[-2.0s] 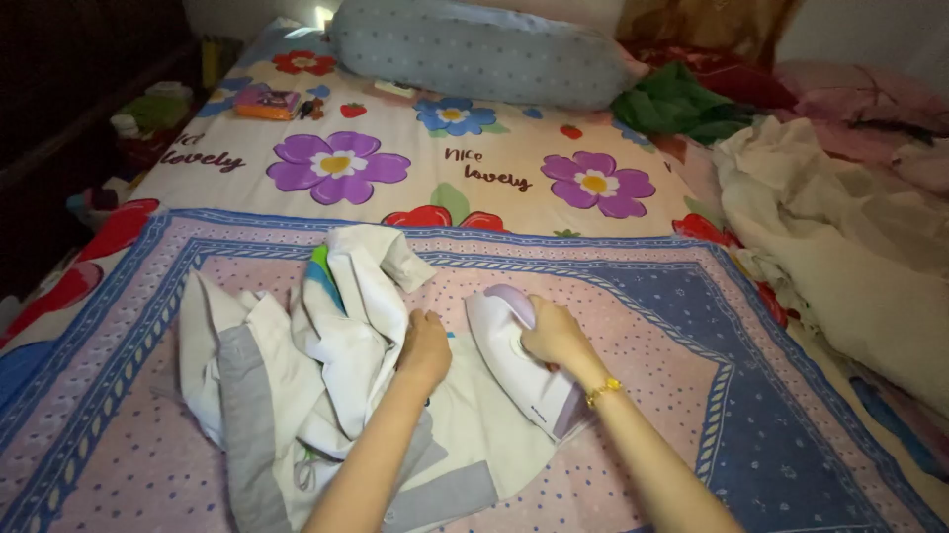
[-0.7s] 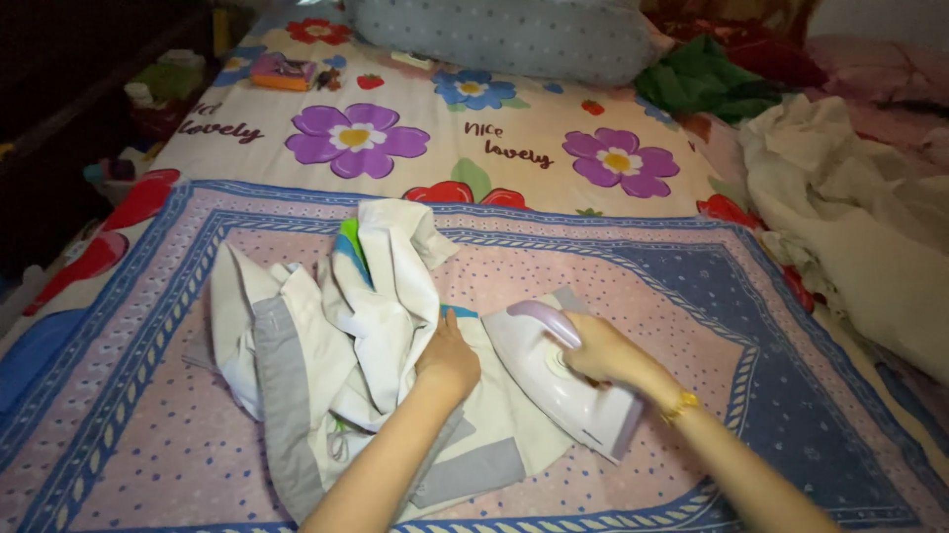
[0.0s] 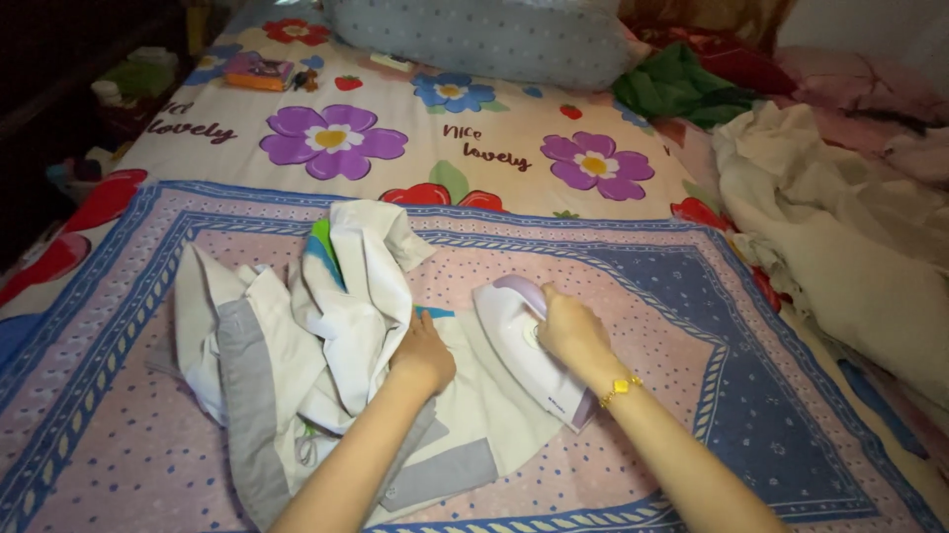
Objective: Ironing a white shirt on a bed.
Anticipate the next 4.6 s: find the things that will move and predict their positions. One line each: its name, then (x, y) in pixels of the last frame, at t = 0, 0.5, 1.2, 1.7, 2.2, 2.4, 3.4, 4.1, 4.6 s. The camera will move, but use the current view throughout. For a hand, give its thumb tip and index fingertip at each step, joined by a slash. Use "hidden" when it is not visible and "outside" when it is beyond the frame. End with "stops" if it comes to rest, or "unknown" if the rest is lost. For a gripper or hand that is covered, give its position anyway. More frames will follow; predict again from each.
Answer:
white and purple iron: (531, 352) (580, 347) (607, 348) (573, 357) (551, 356) (535, 345) (597, 341) (542, 399) (518, 399)
left hand: (439, 352)/(424, 321) (455, 333)/(452, 302) (432, 331)/(425, 314) (430, 333)/(423, 320) (444, 341)/(439, 311) (445, 349)/(426, 312) (438, 357)/(424, 323) (473, 458)/(451, 456) (443, 422)/(449, 410)
right hand: (547, 323)/(541, 297) (596, 320)/(585, 297) (625, 329)/(613, 298) (589, 331)/(583, 302) (563, 338)/(539, 315) (549, 325)/(538, 304) (614, 318)/(618, 285) (551, 379)/(532, 362) (496, 355)/(511, 367)

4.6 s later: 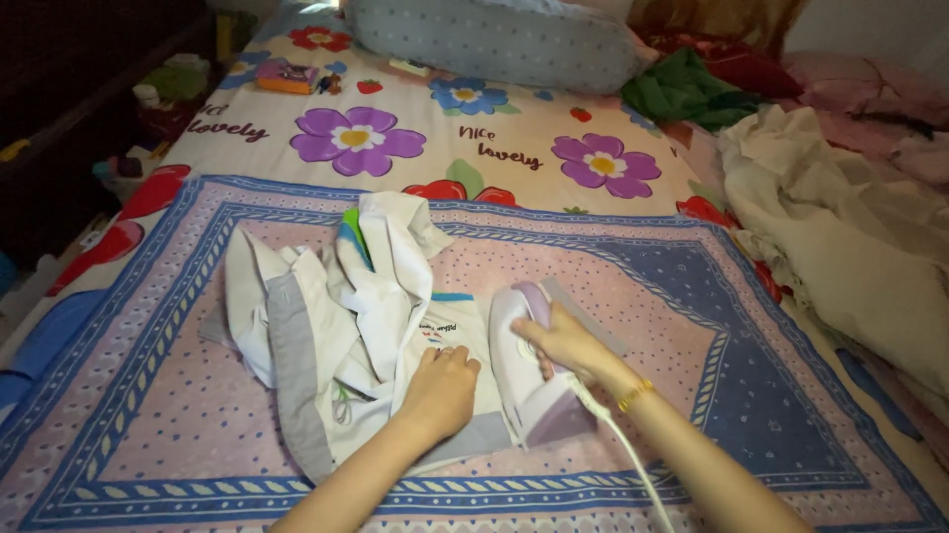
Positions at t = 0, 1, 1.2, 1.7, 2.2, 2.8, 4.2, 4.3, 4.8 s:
white and purple iron: (532, 366) (541, 416) (529, 364) (531, 329) (608, 338) (530, 361) (635, 343) (651, 337) (691, 285)
left hand: (464, 387)/(469, 378) (447, 378)/(450, 334) (447, 379)/(450, 335) (444, 373)/(447, 339) (446, 368)/(447, 335) (455, 385)/(460, 341) (445, 379)/(446, 337) stops
right hand: (513, 326)/(526, 338) (525, 376)/(546, 373) (510, 332)/(527, 320) (543, 300)/(546, 280) (615, 306)/(621, 289) (535, 332)/(539, 314) (658, 316)/(670, 301) (672, 300)/(685, 292) (697, 302)/(737, 305)

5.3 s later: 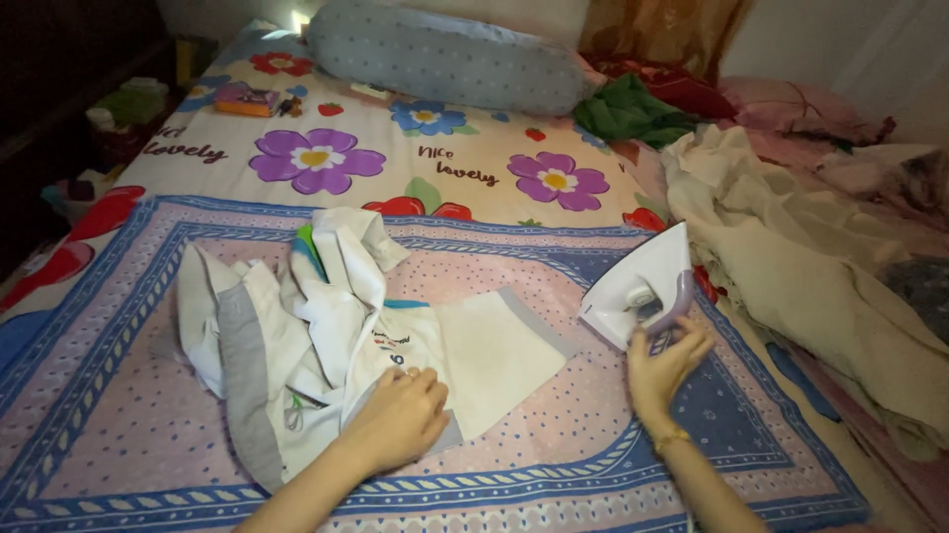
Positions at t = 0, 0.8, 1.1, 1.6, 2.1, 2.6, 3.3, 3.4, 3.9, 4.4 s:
white and purple iron: (642, 292) (654, 290) (654, 290) (654, 290) (654, 290) (654, 290) (654, 290) (654, 290) (633, 302) (558, 355)
white shirt with grey trim and green-blue stripes: (338, 352) (339, 320) (241, 281) (303, 293) (330, 299) (340, 313) (343, 307) stops
left hand: (447, 420)/(433, 409) (283, 366)/(290, 348) outside (272, 138)/(252, 120) (432, 227)/(426, 179) (457, 287)/(460, 276) (456, 366)/(469, 344) (479, 364)/(476, 347) (425, 361)/(445, 336) (434, 347)/(435, 327)
right hand: (640, 332)/(681, 319) (572, 322)/(574, 316) (481, 313)/(478, 310) (584, 295)/(586, 292) (565, 340)/(572, 320) (551, 332)/(545, 329) (635, 369)/(648, 378) (638, 360)/(671, 345) (645, 298)/(649, 285) (566, 326)/(569, 314)

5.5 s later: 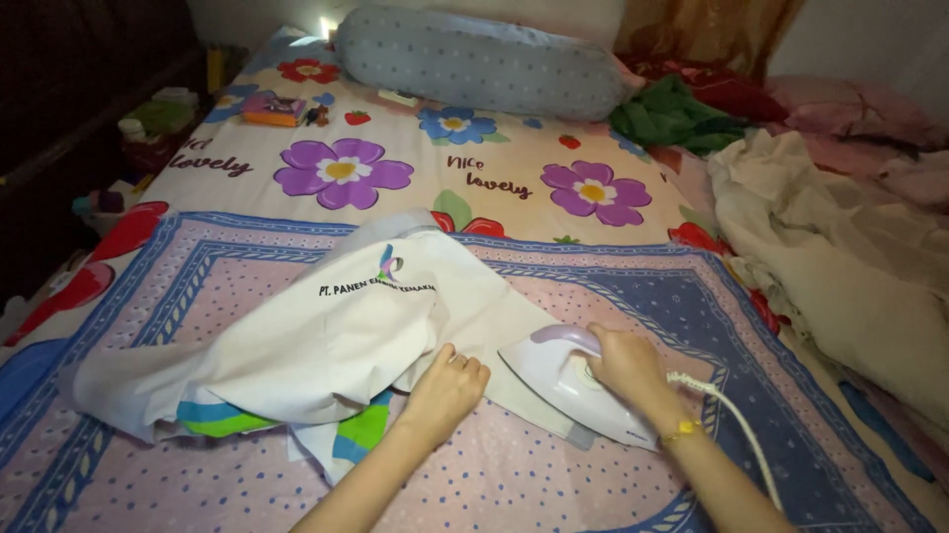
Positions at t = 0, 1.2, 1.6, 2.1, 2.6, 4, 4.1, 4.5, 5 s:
white and purple iron: (572, 382) (563, 412) (564, 417) (549, 388) (547, 323) (564, 410) (555, 403) (546, 336) (561, 377)
left hand: (466, 389)/(474, 377) (440, 387)/(443, 376) (437, 386)/(444, 372) (439, 391)/(444, 372) (447, 383)/(448, 366) (437, 386)/(443, 376) (436, 391)/(442, 376) (457, 388)/(463, 371) (445, 391)/(456, 369)
right hand: (587, 354)/(584, 337) (576, 386)/(574, 370) (571, 392)/(569, 373) (567, 357)/(567, 337) (557, 288)/(572, 285) (583, 378)/(579, 354) (580, 374)/(571, 348) (561, 305)/(568, 294) (573, 356)/(562, 335)

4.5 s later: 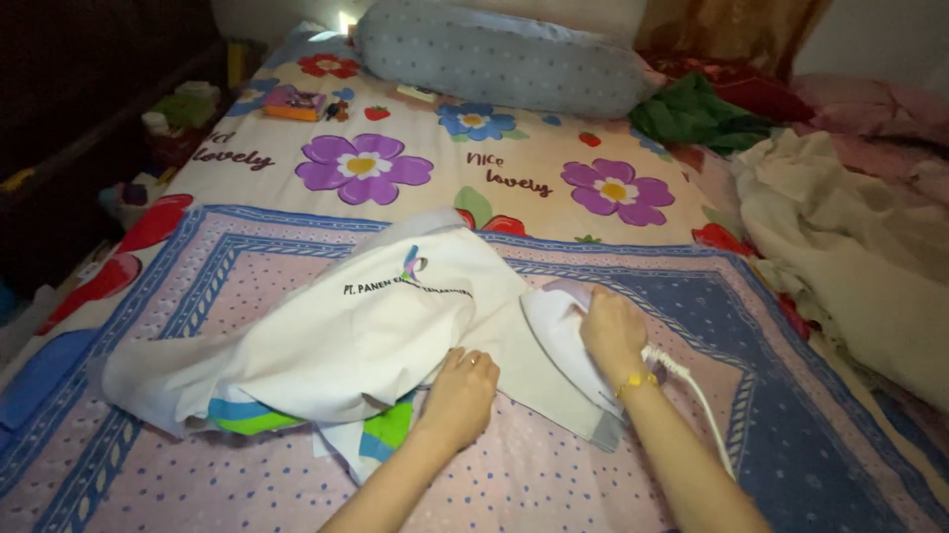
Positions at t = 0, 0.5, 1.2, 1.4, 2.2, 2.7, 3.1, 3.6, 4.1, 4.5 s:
white and purple iron: (572, 342) (589, 386) (580, 358) (596, 399) (572, 408) (587, 343) (659, 375) (781, 322) (835, 364) (815, 364)
left hand: (480, 392)/(486, 375) (468, 394)/(480, 373) (463, 389)/(472, 373) (457, 392)/(470, 374) (454, 391)/(466, 375) (463, 388)/(471, 376) (462, 388)/(471, 376) (552, 418)/(542, 391) (641, 450)/(616, 423) (617, 442)/(627, 413)
right hand: (587, 311)/(594, 300) (600, 363)/(589, 342) (588, 322)/(590, 309) (614, 373)/(603, 355) (583, 384)/(587, 360) (603, 304)/(619, 303) (669, 334)/(696, 336) (806, 331)/(817, 319) (829, 403)/(847, 385) (839, 405)/(845, 403)

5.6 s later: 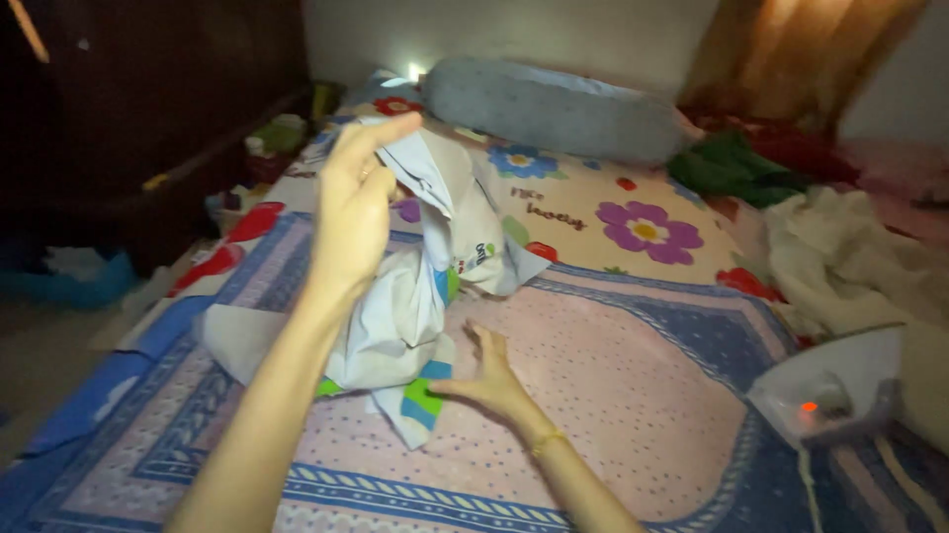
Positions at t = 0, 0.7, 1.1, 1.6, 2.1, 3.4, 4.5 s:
white shirt with grey trim and green-blue stripes: (412, 289) (480, 276) (463, 390) (467, 392) (462, 410) (463, 402) (528, 398)
left hand: (391, 173)/(416, 127) (192, 137)/(200, 119) (234, 263)/(230, 242) (259, 275)/(249, 251) (279, 290)/(270, 268) (283, 294)/(278, 275) (363, 333)/(365, 324)
right hand: (434, 388)/(464, 327) (616, 285)/(643, 286) (629, 466)/(631, 462) (538, 363)/(540, 354) (591, 354)/(611, 367) (616, 308)/(616, 308) (779, 349)/(775, 338)

